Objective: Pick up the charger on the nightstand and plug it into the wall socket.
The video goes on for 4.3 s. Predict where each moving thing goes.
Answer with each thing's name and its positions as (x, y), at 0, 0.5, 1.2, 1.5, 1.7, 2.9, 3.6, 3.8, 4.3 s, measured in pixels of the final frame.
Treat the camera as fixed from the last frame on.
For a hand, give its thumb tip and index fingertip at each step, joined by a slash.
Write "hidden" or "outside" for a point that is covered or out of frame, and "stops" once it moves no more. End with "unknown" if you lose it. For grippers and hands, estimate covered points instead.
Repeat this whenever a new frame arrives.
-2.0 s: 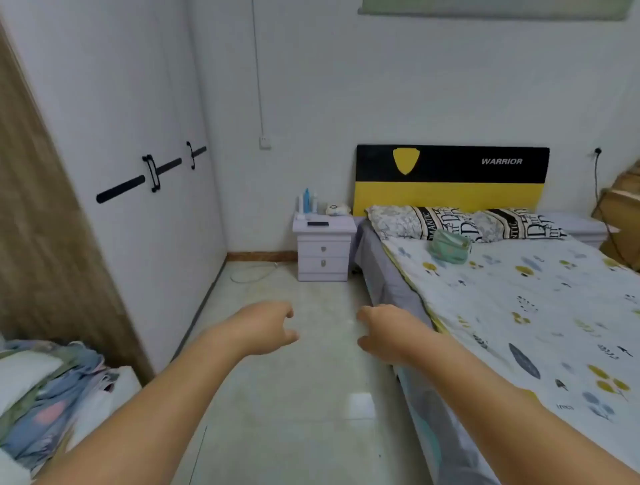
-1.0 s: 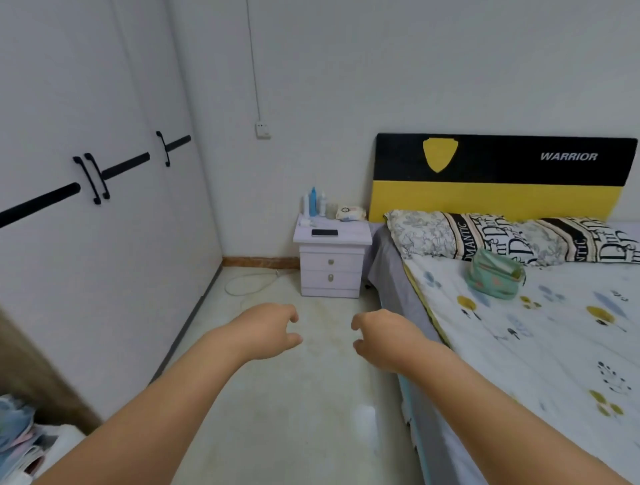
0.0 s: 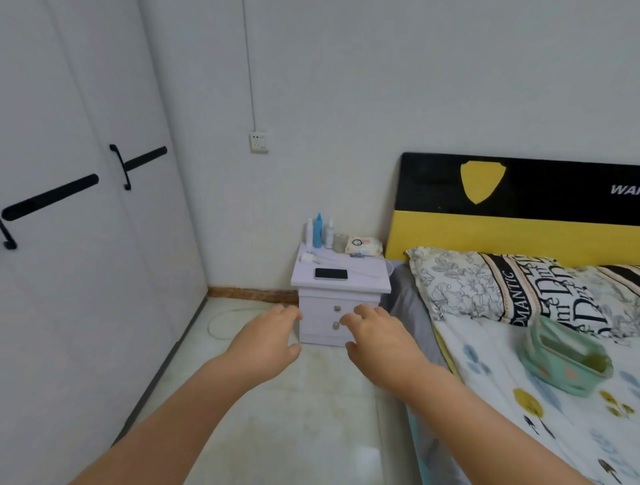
white charger plug: (307, 257) (307, 257) (307, 257) (307, 257) (307, 257) (307, 257) (307, 257) (305, 257) (304, 231)
white charging cable: hidden (338, 259) (338, 259) (338, 259) (338, 259) (338, 259) (338, 259) (338, 259) (337, 230)
left hand: (301, 339)/(302, 310) (317, 277)/(316, 261) (298, 229)/(298, 221) (308, 218)/(308, 214) (313, 214)/(312, 211) (296, 220)/(296, 222) (294, 247)/(294, 247) (293, 251)/(292, 252) (290, 234)/(290, 237)
right hand: (349, 335)/(342, 316) (347, 275)/(342, 265) (332, 231)/(331, 228) (336, 217)/(335, 216) (338, 213)/(337, 212) (315, 224)/(314, 226) (304, 256)/(308, 249) (306, 260)/(307, 254) (301, 232)/(306, 229)

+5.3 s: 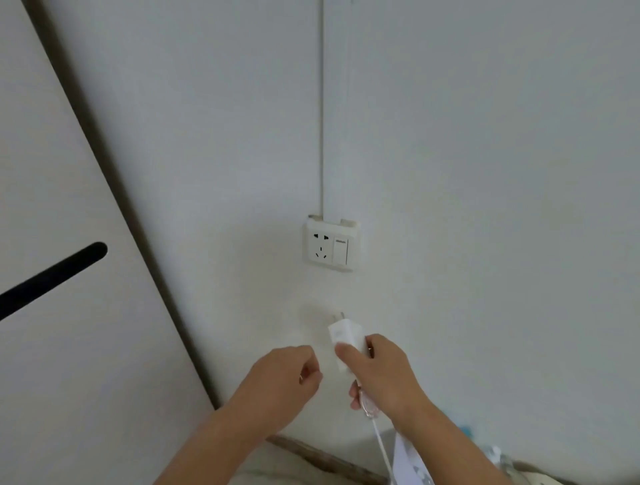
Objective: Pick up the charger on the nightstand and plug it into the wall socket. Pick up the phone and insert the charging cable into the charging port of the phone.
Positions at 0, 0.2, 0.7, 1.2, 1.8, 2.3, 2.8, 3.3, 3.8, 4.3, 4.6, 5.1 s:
white charger plug: (346, 339) (316, 302) (310, 250) (312, 245) (314, 241) (313, 241) (311, 247) (311, 247) (311, 247) (311, 247) hidden hidden
white charging cable: (381, 445) (350, 413) (326, 378) (337, 377) (341, 381) (342, 387) (335, 464) stops
left hand: (322, 364)/(320, 369) (293, 343)/(290, 348) (283, 285)/(281, 290) (300, 255)/(290, 264) (311, 247)/(304, 252) (306, 247)/(294, 257) (261, 320)/(252, 331) (273, 422)/(264, 425) outside outside outside outside
right hand: (336, 346)/(348, 355) (306, 308)/(314, 323) (303, 246)/(291, 270) (304, 242)/(290, 264) (309, 234)/(292, 253) (308, 231)/(286, 254) (319, 337)/(304, 339) (361, 430)/(355, 431) outside outside outside outside

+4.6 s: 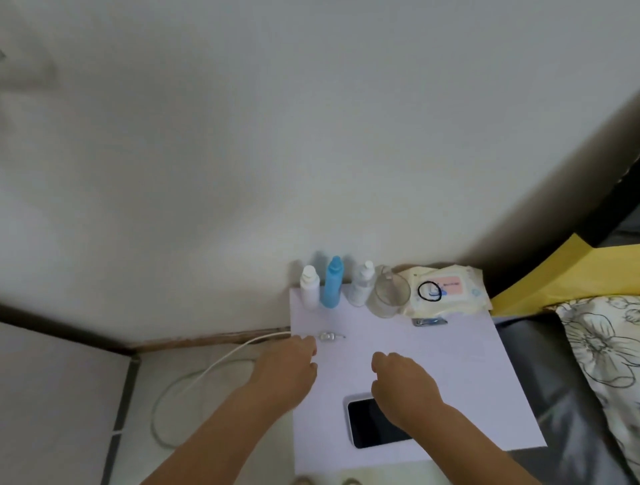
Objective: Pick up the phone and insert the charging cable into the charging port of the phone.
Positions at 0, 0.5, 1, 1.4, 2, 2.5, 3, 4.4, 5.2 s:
white charging cable: (250, 341) (250, 341) (253, 339) (269, 355) (348, 349) (365, 347) (316, 326) (361, 329) (365, 346)
smartphone in a white case: (382, 420) (382, 420) (389, 422) (390, 418) (406, 354) (403, 335) (381, 353) (414, 305) (408, 308)
left hand: (313, 355)/(314, 344) (327, 350)/(332, 332) (330, 347)/(332, 337) (336, 336)/(333, 334) (347, 338)/(350, 352) (356, 339)/(366, 352) (343, 311)/(346, 309) (356, 328)/(364, 339) (364, 340)/(368, 357)
right hand: (381, 374)/(377, 377) (378, 423)/(380, 371) (389, 409)/(445, 421) (371, 391)/(437, 402) (408, 342)/(405, 342) (406, 320)/(405, 319) (375, 346)/(371, 338) (414, 301)/(408, 291) (411, 311)/(401, 294)

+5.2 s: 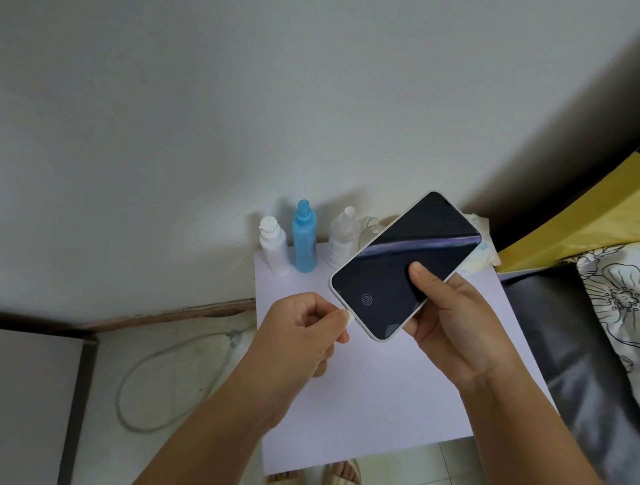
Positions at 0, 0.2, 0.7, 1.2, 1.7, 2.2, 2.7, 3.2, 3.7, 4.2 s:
white charging cable: (348, 316) (342, 335) (343, 346) (345, 348) (325, 376) (319, 382) (317, 381) (302, 378) (197, 413) (188, 410)
smartphone in a white case: (405, 265) (398, 280) (397, 299) (399, 300) (403, 296) (393, 301) (393, 305) (356, 339) (338, 354) (337, 354)
left hand: (343, 313)/(347, 341) (337, 327)/(353, 329) (336, 340)/(359, 329) (342, 340)/(361, 330) (337, 309)/(359, 342) (332, 315)/(360, 289) (324, 312)/(366, 288) (314, 335)/(337, 329) (292, 354)/(302, 339) (299, 352)/(296, 335)
right hand: (411, 269)/(394, 245) (401, 278)/(393, 261) (402, 292)/(391, 279) (406, 290)/(395, 277) (432, 285)/(405, 269) (421, 305)/(400, 291) (423, 310)/(400, 290) (393, 351)/(379, 351) (377, 401)/(366, 404) (373, 404)/(359, 394)

